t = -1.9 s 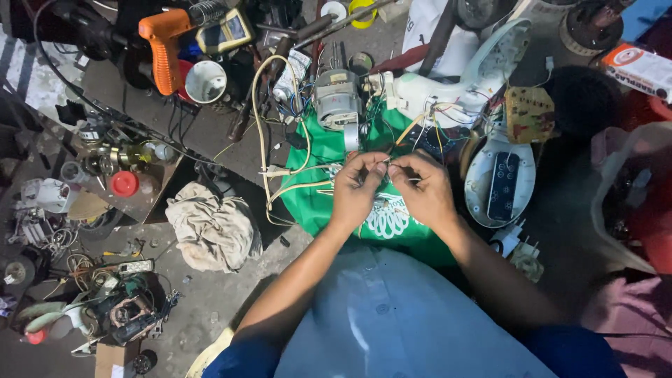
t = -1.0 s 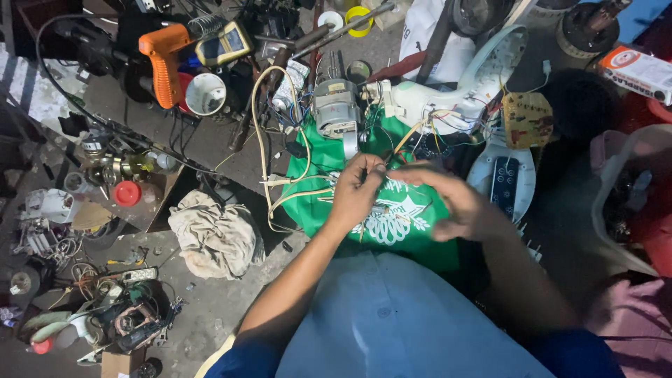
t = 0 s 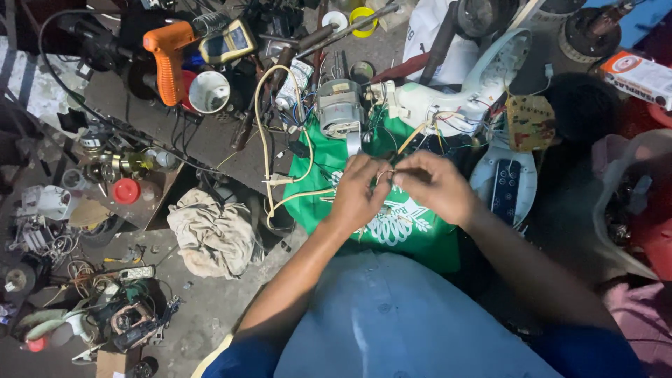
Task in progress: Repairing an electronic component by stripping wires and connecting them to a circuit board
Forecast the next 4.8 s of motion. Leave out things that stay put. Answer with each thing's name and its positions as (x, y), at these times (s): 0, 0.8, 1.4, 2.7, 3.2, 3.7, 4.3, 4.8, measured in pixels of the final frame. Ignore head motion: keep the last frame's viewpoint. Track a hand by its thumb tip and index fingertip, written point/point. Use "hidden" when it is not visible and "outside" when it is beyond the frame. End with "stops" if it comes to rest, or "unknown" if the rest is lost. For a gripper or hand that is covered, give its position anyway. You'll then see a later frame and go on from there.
roll of black electrical tape: (362, 72) (362, 72) (362, 72) (362, 72) (362, 72) (357, 73) (380, 87) (402, 181)
left hand: (389, 173)/(391, 171) (388, 179)/(388, 176) (390, 177)/(390, 176) (395, 176)/(396, 173) (389, 177)/(390, 169) (385, 179)/(385, 171) (377, 174)/(373, 168) (388, 183)/(392, 177)
right hand: (399, 181)/(403, 169) (398, 179)/(396, 178) (397, 171)/(399, 174) (404, 180)/(405, 172) (400, 170)/(399, 167) (376, 74)/(369, 76) (395, 105)/(398, 105) (416, 194)/(410, 190)

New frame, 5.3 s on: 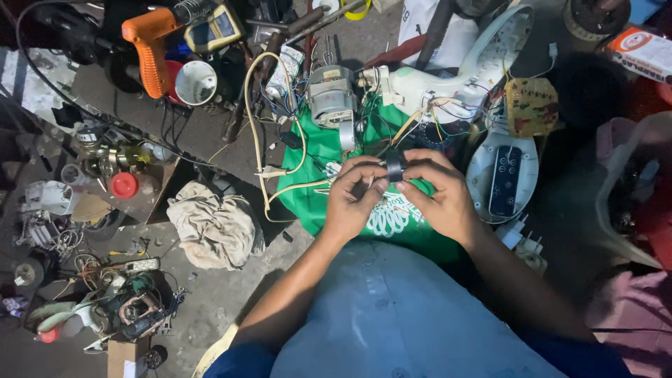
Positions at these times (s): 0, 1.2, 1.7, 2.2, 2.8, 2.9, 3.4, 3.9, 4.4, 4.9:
roll of black electrical tape: (395, 165) (401, 168) (401, 168) (398, 171) (412, 160) (411, 161) (409, 161) (403, 158) (396, 155) (406, 162)
thin white wire: (373, 178) (373, 166) (376, 166) (380, 166) (392, 170) (393, 172) (399, 168) (398, 165) (403, 166) (396, 170)
left hand: (388, 184)/(386, 175) (381, 180)/(379, 169) (385, 176)/(384, 170) (383, 176)/(381, 176) (380, 174)/(382, 167) (384, 174)/(384, 167) (398, 179)/(396, 165) (396, 168)/(397, 167) (400, 170)/(401, 167) (394, 172)/(394, 170)
right hand: (399, 186)/(403, 180) (401, 191)/(405, 174) (395, 189)/(400, 179) (395, 184)/(395, 178) (404, 175)/(409, 171) (400, 175)/(406, 172) (404, 171)/(409, 174) (404, 171)/(406, 166) (408, 174)/(406, 154) (411, 184)/(425, 161)

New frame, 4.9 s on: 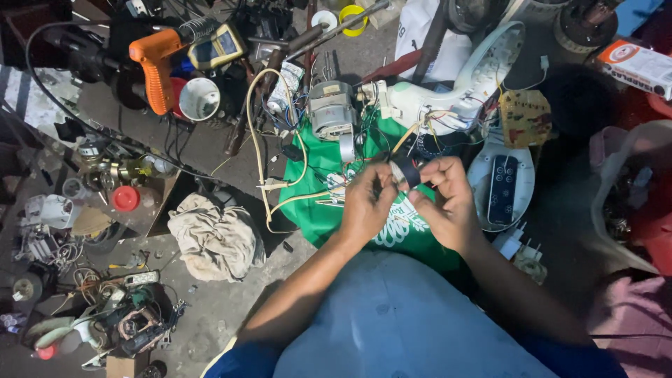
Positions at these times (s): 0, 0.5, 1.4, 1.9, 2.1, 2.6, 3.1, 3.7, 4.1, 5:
roll of black electrical tape: (405, 172) (404, 164) (418, 171) (410, 168) (413, 170) (419, 176) (425, 183) (416, 212) stops
thin white wire: (395, 181) (403, 178) (405, 175) (401, 169) (401, 160) (401, 157) (392, 173) (367, 175) (368, 175) hidden
thin yellow wire: (437, 149) (437, 149) (437, 149) (437, 149) (437, 149) (437, 149) (437, 149) (437, 149) (437, 149) (424, 179)
left hand: (393, 182)/(393, 181) (398, 183)/(401, 181) (402, 183)/(402, 175) (398, 178)/(397, 181) (402, 179)/(402, 177) (396, 185)/(401, 167) (388, 174)/(387, 178) (355, 165)/(357, 167) (360, 167)/(354, 157) (392, 183)/(398, 176)
right hand: (410, 194)/(424, 171) (410, 179)/(405, 169) (413, 188)/(413, 182) (404, 182)/(404, 179) (403, 180)/(402, 175) (415, 181)/(416, 175) (413, 193)/(418, 189) (407, 230)/(410, 206) (412, 219)/(409, 213) (435, 184)/(436, 167)

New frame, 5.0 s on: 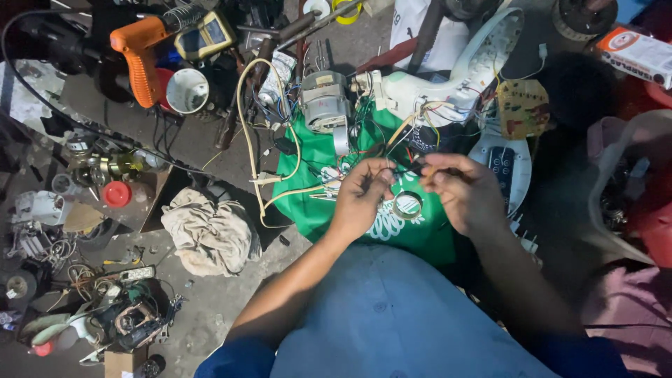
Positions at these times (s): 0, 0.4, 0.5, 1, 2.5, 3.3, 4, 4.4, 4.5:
thin yellow wire: (420, 171) (402, 162) (403, 160) (403, 162) (400, 167) (406, 161) (410, 159) (404, 156) (404, 158)
left hand: (387, 175)/(393, 168) (395, 166)/(398, 154) (396, 166)/(397, 155) (397, 168)/(398, 163) (396, 175)/(401, 169) (408, 166)/(410, 160) (409, 169)/(406, 158) (395, 163)/(398, 159) (394, 164)/(397, 160)
right hand: (431, 176)/(432, 158) (411, 171)/(415, 161) (411, 171)/(414, 163) (409, 172)/(408, 162) (409, 170)/(406, 169) (418, 158)/(422, 150) (423, 154)/(445, 152) (414, 164)/(414, 149) (413, 161)/(409, 150)

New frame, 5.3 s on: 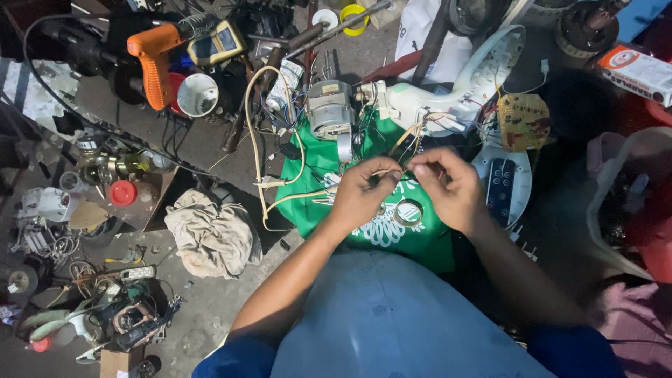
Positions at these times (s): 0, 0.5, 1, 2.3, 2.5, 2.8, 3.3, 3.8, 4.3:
left hand: (394, 179)/(401, 173) (393, 180)/(399, 175) (397, 179)/(400, 174) (391, 181)/(396, 175) (394, 182)/(397, 177) (392, 181)/(400, 175) (395, 178)/(399, 172) (397, 178)/(401, 172) (385, 171)/(387, 166)
right hand: (415, 168)/(413, 162) (407, 176)/(405, 169) (418, 174)/(411, 171) (404, 178)/(404, 177) (414, 172)/(412, 187) (405, 176)/(404, 175) (419, 166)/(415, 166) (409, 176)/(409, 173) (410, 232)/(411, 224)

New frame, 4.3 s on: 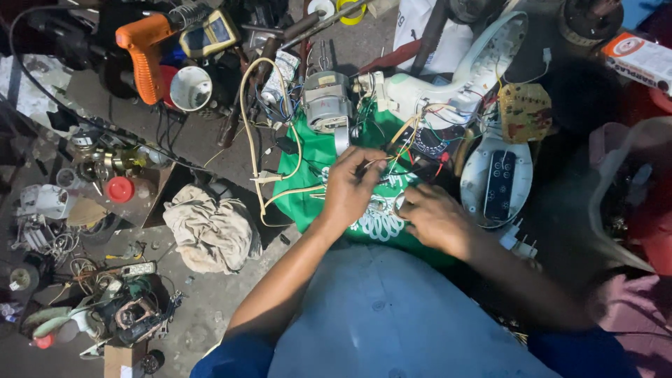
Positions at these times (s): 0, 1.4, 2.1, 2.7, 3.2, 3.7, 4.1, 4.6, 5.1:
roll of black electrical tape: (403, 205) (411, 166) (418, 152) (417, 156) (412, 158) (412, 141) (414, 162) (409, 152) (416, 165)
thin yellow wire: (393, 160) (395, 159) (405, 159) (408, 160) (406, 166) (403, 166) (397, 162) (406, 172) (399, 158)
left hand: (383, 166)/(385, 160) (393, 176)/(388, 159) (398, 168)/(399, 158) (401, 170)/(402, 162) (403, 168)/(407, 166) (403, 166)/(406, 169) (394, 166)/(396, 166) (402, 174)/(404, 173) (391, 168)/(395, 164)
right hand: (409, 227)/(410, 219) (407, 186)/(410, 184) (416, 172)/(420, 173) (414, 169)/(417, 176) (411, 168)/(411, 164) (415, 153)/(416, 145) (417, 173)/(414, 176) (413, 176)/(407, 162) (413, 176)/(411, 176)

